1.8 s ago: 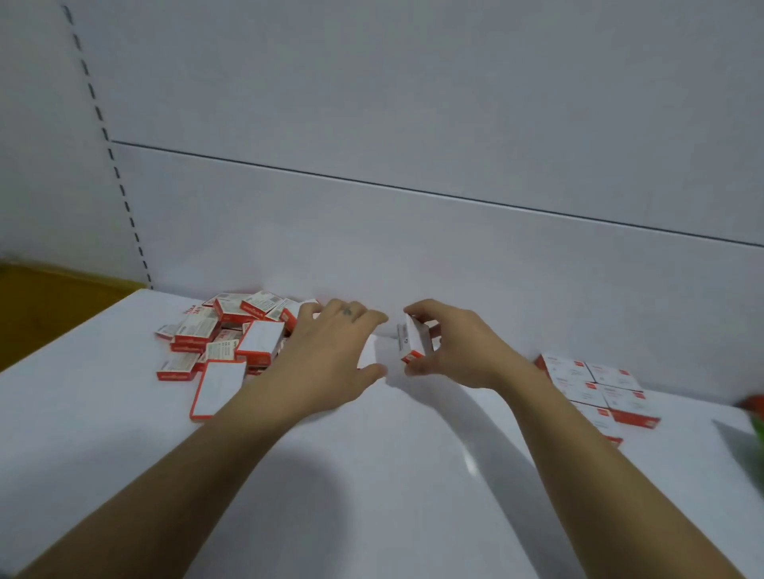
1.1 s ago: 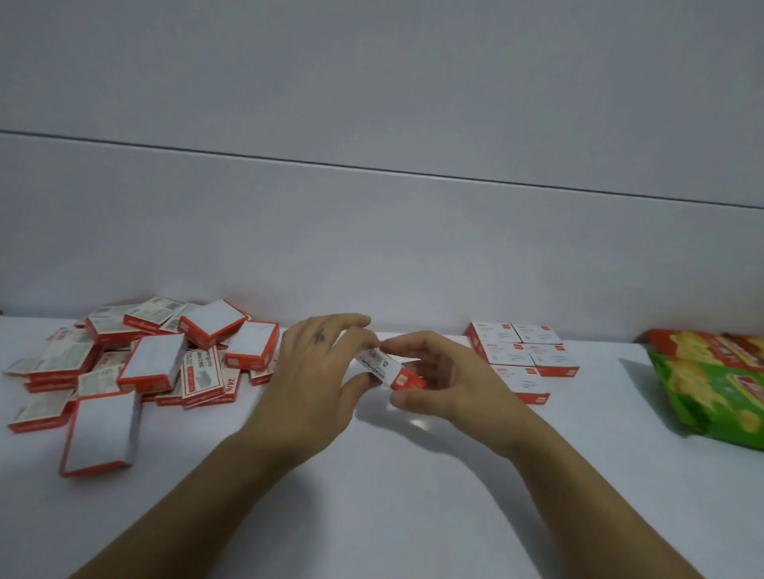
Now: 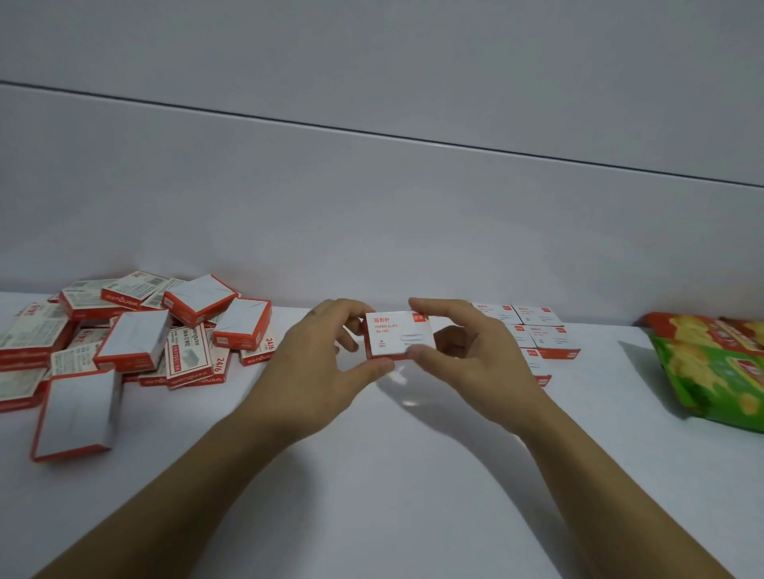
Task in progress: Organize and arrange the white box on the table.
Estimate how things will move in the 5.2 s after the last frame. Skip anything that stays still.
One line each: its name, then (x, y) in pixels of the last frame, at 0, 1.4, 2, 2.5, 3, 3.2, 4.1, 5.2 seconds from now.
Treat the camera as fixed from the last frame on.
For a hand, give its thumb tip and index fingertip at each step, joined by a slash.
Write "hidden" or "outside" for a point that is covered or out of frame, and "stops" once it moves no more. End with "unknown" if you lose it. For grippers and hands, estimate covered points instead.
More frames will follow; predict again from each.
white box with red sides: (399, 334) (551, 362) (554, 364) (570, 365) stops
white box with red sides: (78, 413) (78, 413) (78, 413) (78, 413) (78, 413) (88, 406) (242, 349) (366, 349)
left hand: (395, 355)/(379, 307) (544, 399)/(528, 365) (548, 386)/(529, 360) (388, 357)/(358, 309) (67, 417)/(28, 336) outside (155, 412)/(150, 318) (353, 370)/(360, 294)
right hand: (410, 350)/(409, 302) (587, 376)/(574, 357) (583, 376)/(570, 351) (427, 351)/(417, 275) (124, 408)/(99, 323) (59, 456)/(34, 353) (216, 394)/(189, 316) (355, 380)/(369, 310)

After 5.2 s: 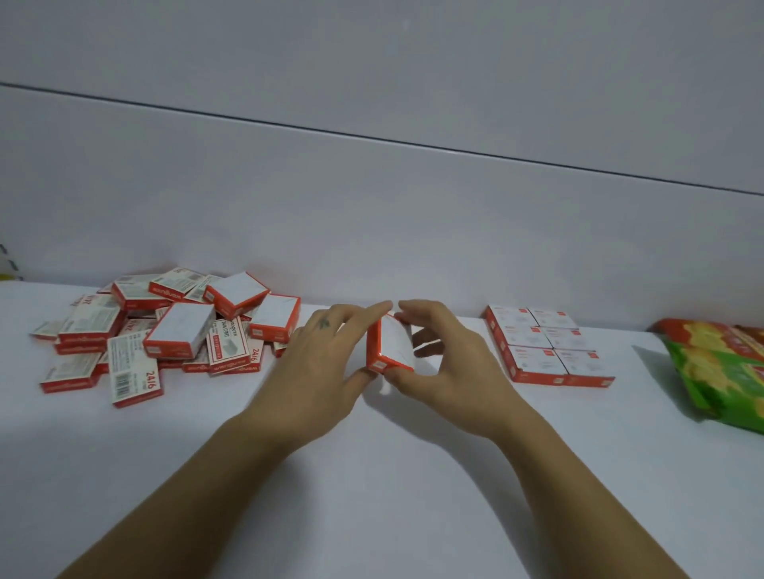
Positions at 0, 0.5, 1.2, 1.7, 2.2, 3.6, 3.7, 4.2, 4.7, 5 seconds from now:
white box with red sides: (390, 344) (400, 324) (377, 342) (377, 344) (386, 331) (517, 309) stops
left hand: (381, 361)/(390, 290) (392, 359)/(386, 296) (353, 316)/(379, 296) (363, 314)/(368, 294) (373, 351)/(370, 295) (510, 356)/(495, 324) (509, 355)/(494, 320) (400, 319)/(378, 275) (249, 338)/(219, 284) (223, 354)/(187, 301)
right hand: (384, 369)/(397, 306) (432, 309)/(391, 316) (382, 364)/(394, 361) (398, 337)/(398, 297) (392, 357)/(400, 290) (535, 316)/(517, 299) (534, 321)/(517, 299) (426, 295)/(425, 240) (262, 327)/(269, 293) (253, 331)/(274, 308)

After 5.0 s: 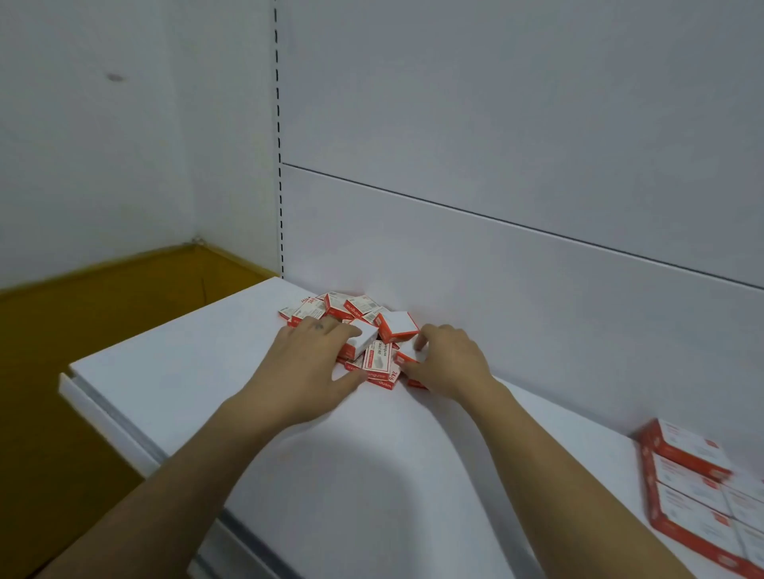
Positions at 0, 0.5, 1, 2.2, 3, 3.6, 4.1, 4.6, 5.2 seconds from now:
white box with red sides: (408, 353) (428, 360) (572, 400) (631, 432) (636, 445) (637, 449) outside (756, 475) outside
left hand: (372, 363)/(364, 319) (411, 387)/(401, 328) (570, 412)/(557, 381) (628, 448)/(622, 415) (622, 467)/(634, 408) (632, 479)/(610, 414) (675, 475)/(666, 420) (698, 501)/(696, 446) (698, 486)/(674, 422)
right hand: (396, 357)/(417, 346) (410, 378)/(434, 345) (557, 432)/(579, 367) (646, 471)/(649, 447) (668, 468)/(665, 436) (641, 478)/(653, 426) outside outside (725, 465)/outside

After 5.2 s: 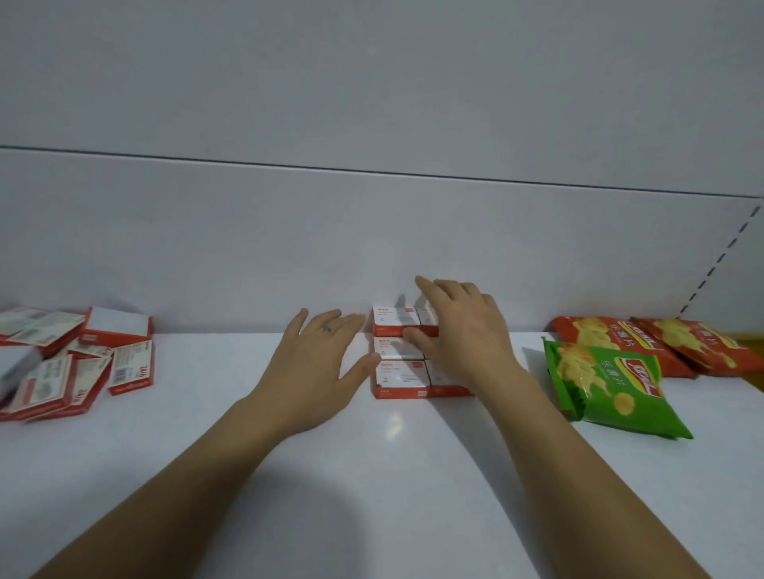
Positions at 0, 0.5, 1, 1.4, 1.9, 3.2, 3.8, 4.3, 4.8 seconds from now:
white box with red sides: (117, 326) (117, 326) (117, 326) (87, 326) (100, 324) (335, 367) (324, 376) (336, 351) (338, 358)
left hand: (379, 352)/(368, 306) (198, 364)/(180, 323) (14, 396)/outside outside (61, 369)/(47, 324) (322, 351)/(329, 349) (305, 341)/(330, 345) (328, 378)/(323, 323) (329, 379)/(330, 328)
right hand: (405, 323)/(420, 272) (224, 349)/(230, 279) (83, 363)/(106, 310) (56, 324)/(92, 311) (65, 342)/(90, 305) (359, 332)/(335, 352) (347, 349)/(334, 353) (359, 355)/(350, 346) (339, 381)/(342, 327)

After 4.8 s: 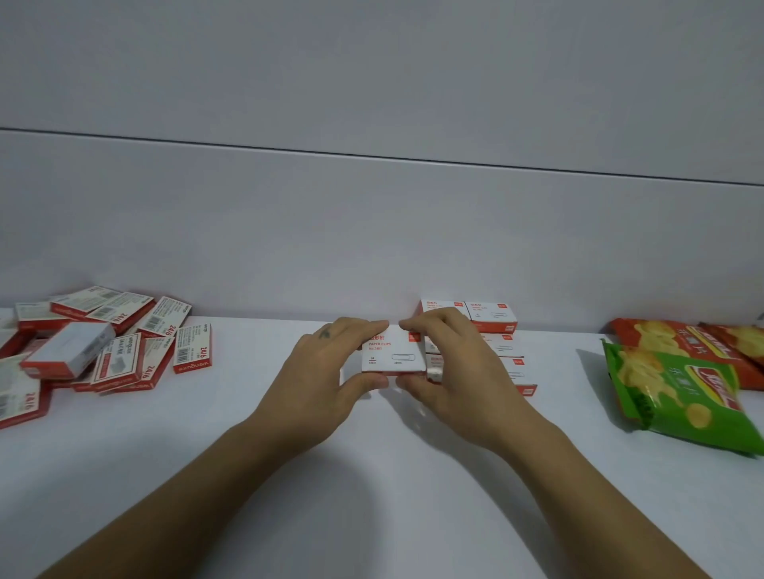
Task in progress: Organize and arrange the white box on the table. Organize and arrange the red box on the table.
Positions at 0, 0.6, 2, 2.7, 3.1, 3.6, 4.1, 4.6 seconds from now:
white box with red sides: (393, 351) (449, 336) stops
red staple box with printed label: (117, 361) (117, 361) (117, 361) (117, 361) (112, 359) (251, 333) (270, 331) (303, 322)
left hand: (386, 371)/(389, 320) (391, 370)/(377, 313) (235, 354)/(222, 308) outside (22, 399)/(7, 344) (218, 357)/(216, 281) (262, 350)/(256, 313) (255, 356)/(254, 308)
right hand: (396, 374)/(399, 320) (455, 353)/(452, 318) (276, 348)/(282, 269) (51, 401)/(102, 351) (103, 382)/(120, 354) (276, 359)/(247, 309) (297, 350)/(294, 304) (317, 331)/(317, 299)

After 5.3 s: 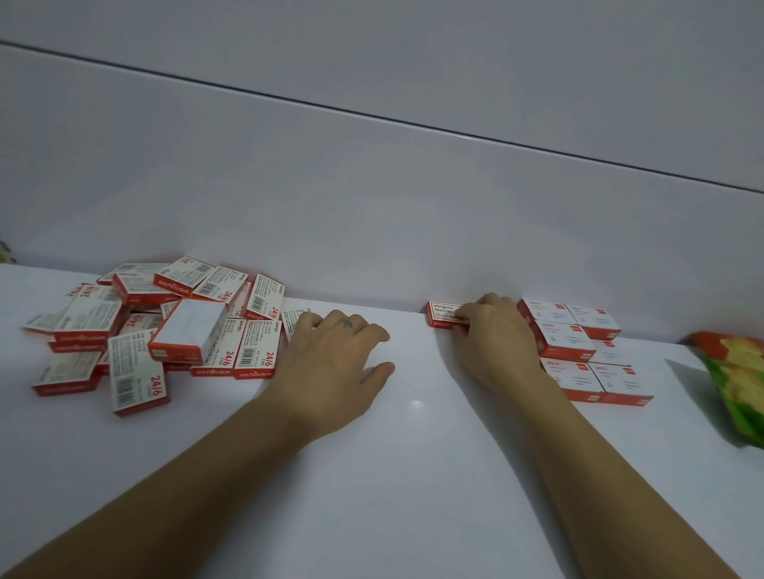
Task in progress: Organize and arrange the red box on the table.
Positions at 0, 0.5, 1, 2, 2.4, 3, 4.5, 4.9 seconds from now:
red staple box with printed label: hidden (303, 334) (308, 330) (387, 337) (397, 340) (396, 332) (386, 327) (399, 308)
left hand: (395, 352)/(390, 325) (298, 285)/(296, 261) (304, 297)/(302, 277) (395, 369)/(398, 331) (407, 366)/(397, 319) (396, 360)/(390, 294) (373, 341)/(374, 286) (376, 355)/(367, 274)
right hand: (466, 317)/(461, 316) (319, 346)/(333, 318) (301, 344)/(313, 307) (376, 344)/(384, 322) (416, 332)/(384, 321) (422, 333)/(403, 322) (388, 343)/(393, 320) (410, 311)/(414, 308)

